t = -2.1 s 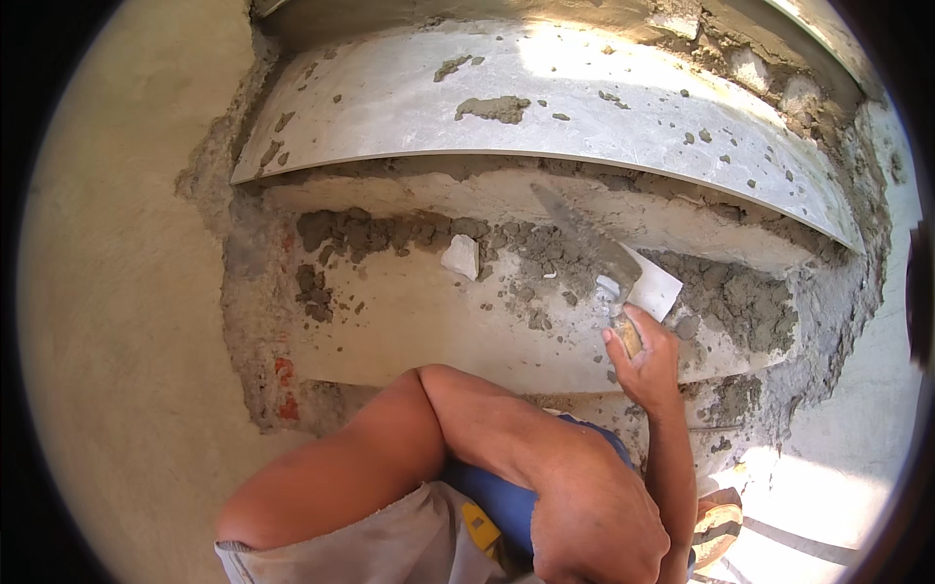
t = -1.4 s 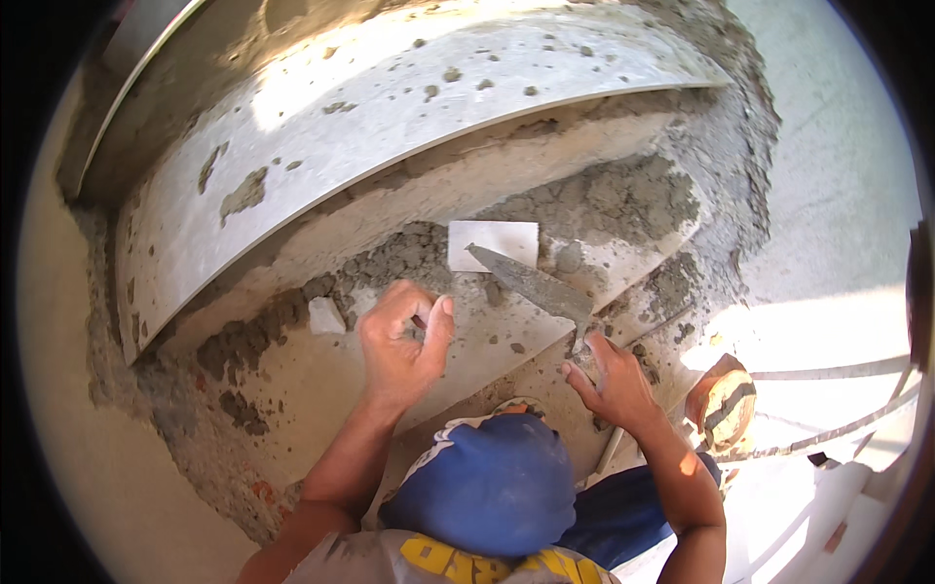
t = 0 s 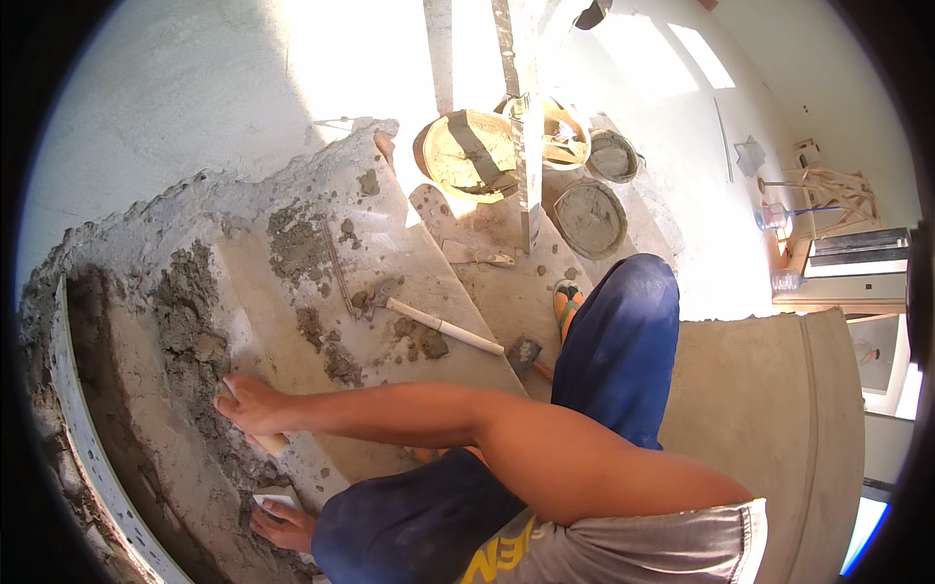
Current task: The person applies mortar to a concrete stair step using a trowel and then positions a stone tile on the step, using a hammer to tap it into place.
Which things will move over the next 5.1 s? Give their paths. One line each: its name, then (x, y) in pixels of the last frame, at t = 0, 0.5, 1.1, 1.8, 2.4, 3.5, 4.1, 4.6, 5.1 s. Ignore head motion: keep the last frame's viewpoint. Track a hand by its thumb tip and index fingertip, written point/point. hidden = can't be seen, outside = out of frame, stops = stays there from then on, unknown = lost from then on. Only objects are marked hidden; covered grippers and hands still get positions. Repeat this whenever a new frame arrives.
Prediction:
pointed trowel with wooden handle: (234, 388) (309, 332) (622, 255) (508, 277) (206, 267) (271, 327) (231, 445) (335, 377) (663, 201)
white rectangular tile piece: (276, 501) (274, 501) (270, 508) (277, 504) (349, 530) (342, 547) stops
left hand: (262, 500)/(256, 503) (260, 500)/(253, 505) (257, 507)/(250, 508) (287, 501)/(248, 500) (374, 522)/(316, 530) (613, 439)/(614, 456) (686, 393)/(669, 364) (669, 416)/(661, 410) (646, 424)/(634, 445)
right hand: (217, 398)/(230, 401) (349, 375)/(360, 373) (633, 283)/(635, 274) (567, 310)/(568, 286) (264, 287)/(250, 268) (295, 375)/(304, 330) (225, 457)/(244, 463) (398, 410)/(395, 405) (682, 211)/(685, 230)

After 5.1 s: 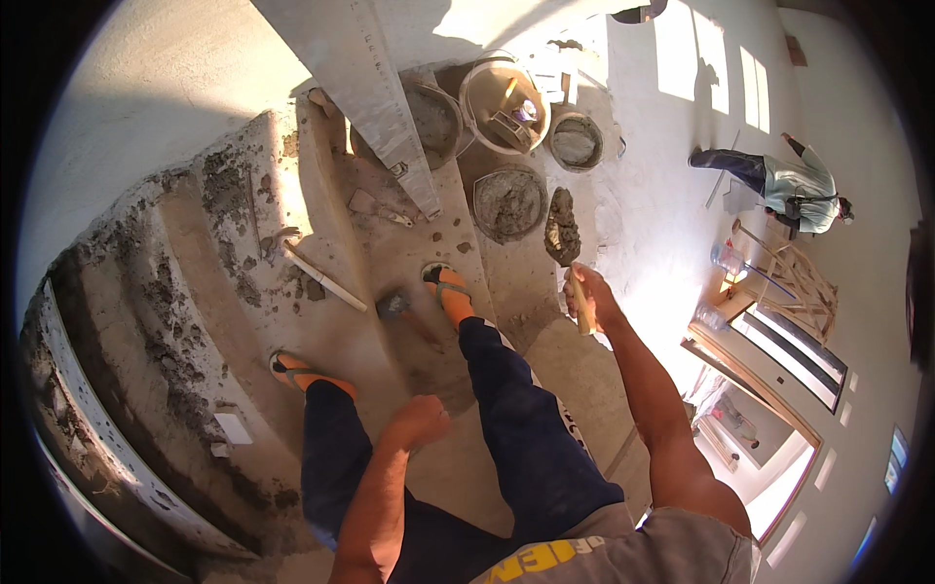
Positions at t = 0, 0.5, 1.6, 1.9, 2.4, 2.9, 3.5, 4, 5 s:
pointed trowel with wooden handle: (564, 242) (548, 269) (235, 450) (305, 481) (286, 490) (261, 485) (260, 463) (245, 470) (628, 210)
left hand: (442, 416)/(429, 424) (455, 417)/(448, 423) (458, 419)/(459, 404) (442, 404)/(437, 379) (415, 421)/(397, 386) (425, 431)/(401, 401) (388, 463)/(380, 432) (422, 415)/(419, 392) (469, 416)/(468, 420)
right hand: (575, 262)/(569, 278) (555, 293)/(564, 295) (257, 446)/(245, 432) (305, 477)/(300, 462) (287, 488)/(284, 472) (262, 484)/(255, 472) (258, 459)/(254, 444) (245, 470)/(238, 457) (647, 238)/(659, 232)

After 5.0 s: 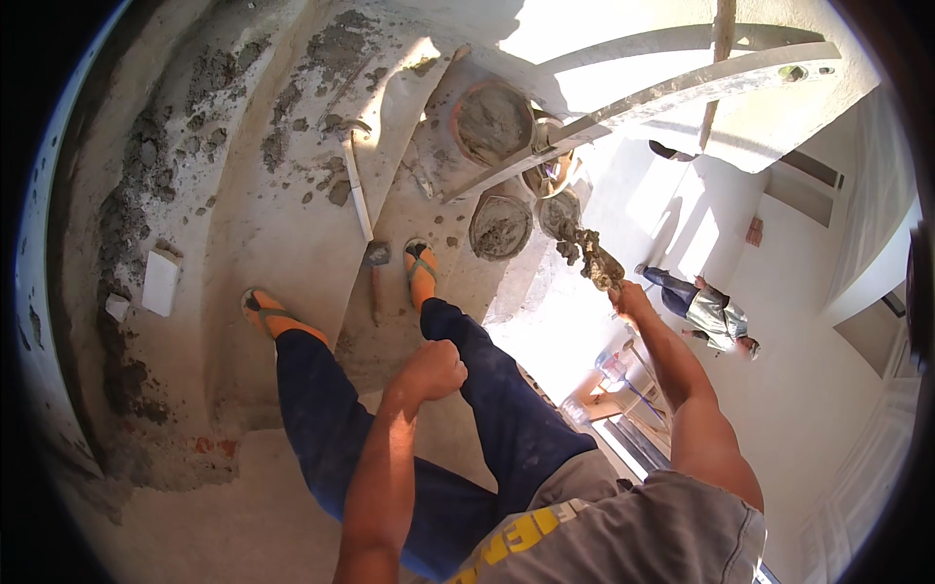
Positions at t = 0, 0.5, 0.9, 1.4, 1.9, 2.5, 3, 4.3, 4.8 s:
pointed trowel with wooden handle: (602, 269) (464, 276) (195, 370) (138, 382) (121, 378) (465, 283) (529, 296) (131, 226) (390, 279)
left hand: (458, 368)/(448, 375) (455, 372)/(451, 372) (502, 365)/(505, 341) (543, 312)/(536, 273) (493, 364)/(491, 338) (455, 398)/(447, 399) (462, 388)/(454, 389) (453, 395)/(462, 384) (446, 399)/(442, 398)
right hand: (609, 292)/(616, 293) (494, 305)/(504, 289) (222, 371)/(217, 347) (142, 371)/(141, 358) (135, 368)/(127, 354) (497, 315)/(506, 302) (550, 318)/(559, 310) (149, 205)/(143, 188) (424, 309)/(433, 290)

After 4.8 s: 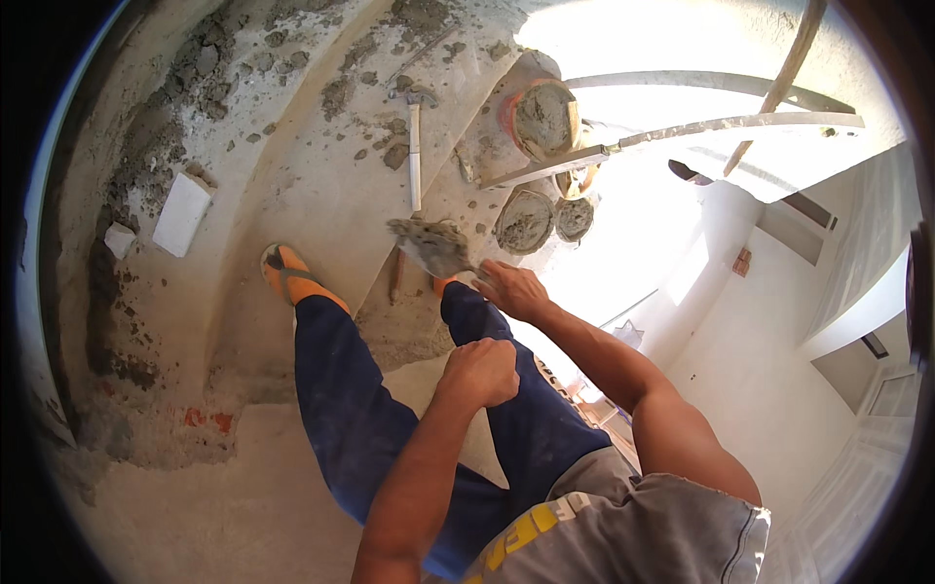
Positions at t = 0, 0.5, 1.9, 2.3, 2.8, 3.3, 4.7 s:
pointed trowel with wooden handle: (441, 251) (549, 289) (196, 207) (128, 207) (193, 340) (152, 350) (372, 44)
small white stone chunk: (120, 239) (120, 239) (120, 239) (120, 239) (210, 359) hidden (377, 308)
left hand: (504, 375)/(496, 375) (508, 371)/(498, 373) (531, 347)/(535, 328) (537, 343)/(540, 329) (549, 329)/(548, 307) (557, 307)/(548, 282) (525, 351)/(517, 348)
right hand: (475, 286)/(483, 269) (559, 311)/(569, 306) (252, 243)/(231, 222) (179, 186)/(157, 190) (195, 287)/(187, 299) (160, 299)/(153, 317) (390, 88)/(388, 104)

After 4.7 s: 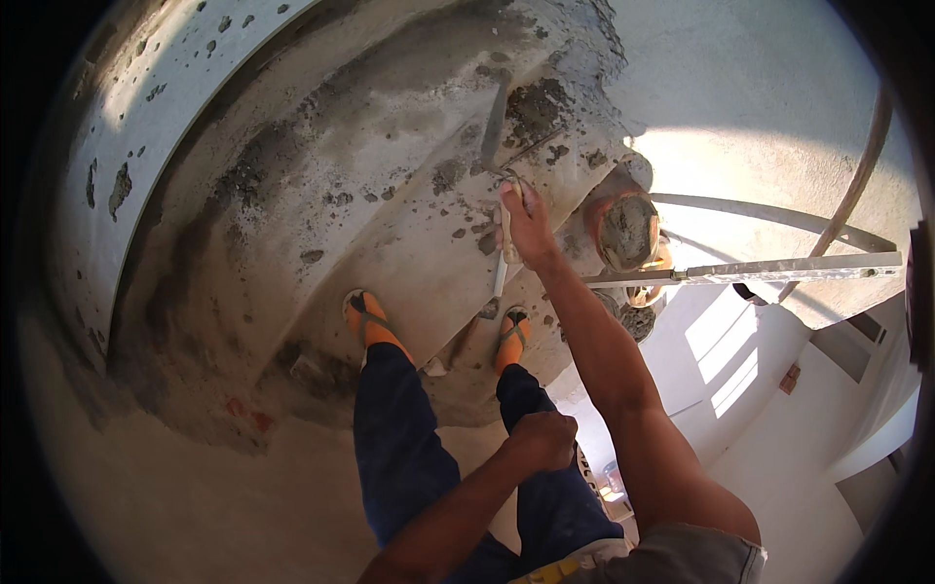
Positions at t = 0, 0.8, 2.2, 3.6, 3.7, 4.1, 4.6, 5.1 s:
pointed trowel with wooden handle: (494, 139) (582, 248) (569, 184) (441, 336) (412, 344) (306, 327) (454, 404) (322, 305)
small white stone chunk: (434, 366) (434, 366) (434, 366) (434, 366) (434, 366) (434, 366) (468, 417) (434, 371)
claw hammer with white handle: (501, 270) (505, 237) (468, 346) (536, 488) (536, 485) (537, 480) (546, 477) (549, 473)
thin metal chisel: (532, 147) (532, 147) (492, 304) (524, 454) (525, 448) (531, 441) (536, 433) (542, 429)
left hand: (564, 444)/(557, 440) (507, 229)/(490, 227) (492, 338)/(484, 334) (542, 476)/(545, 477) (541, 474)/(545, 476) (542, 473)/(550, 471) (548, 467)/(557, 464) (552, 466)/(562, 462)
right hand: (503, 186)/(498, 199) (563, 288)/(575, 279) (572, 233)/(579, 208) (496, 353)/(478, 335) (456, 356)/(438, 342) (341, 321)/(319, 318) (485, 389)/(465, 388) (370, 307)/(352, 302)

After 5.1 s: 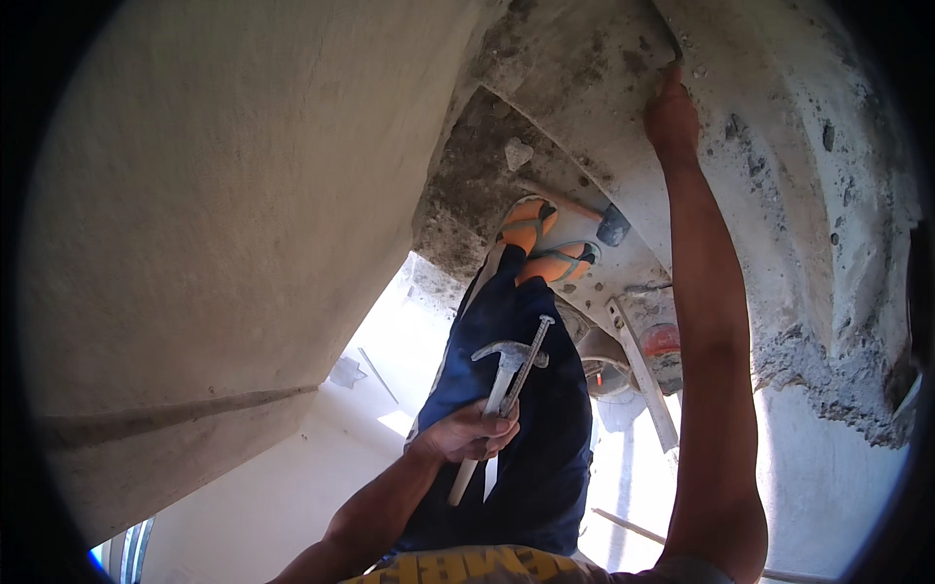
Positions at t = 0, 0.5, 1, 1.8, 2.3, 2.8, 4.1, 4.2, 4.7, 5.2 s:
pointed trowel with wooden handle: (671, 36) (589, 62) (501, 166) (615, 205) hidden (741, 195) (613, 268) (602, 267) (607, 249) (640, 324)
claw hammer with white handle: (486, 416) (489, 424) (486, 420) (484, 454) (448, 436) (455, 443) (427, 437) (428, 439) (432, 441) (438, 440)
thin metal chisel: (526, 368) (526, 373) (522, 371) (521, 404) (483, 392) (494, 394) (455, 387) (456, 390) (459, 395) (472, 391)
black rubber mallet with wooden handle: (584, 210) (584, 210) (584, 210) (584, 210) (584, 210) (584, 210) (584, 210) (584, 210) (584, 210) (662, 287)
left hand: (509, 423)/(505, 423) (512, 428)/(505, 430) (505, 426)/(500, 427) (497, 463)/(489, 456) (465, 431)/(458, 433) (473, 434)/(469, 437) (438, 430)/(432, 430) (442, 431)/(435, 432) (448, 430)/(442, 434) (458, 430)/(455, 433)
right hand: (658, 99)/(669, 78) (590, 123)/(595, 95) (558, 213)/(550, 184) (613, 275)/(628, 256) (878, 182)/(881, 157) (732, 270)/(749, 246) (592, 299)/(602, 293) (584, 301)/(593, 293) (578, 276)/(596, 271) (597, 322)/(607, 329)

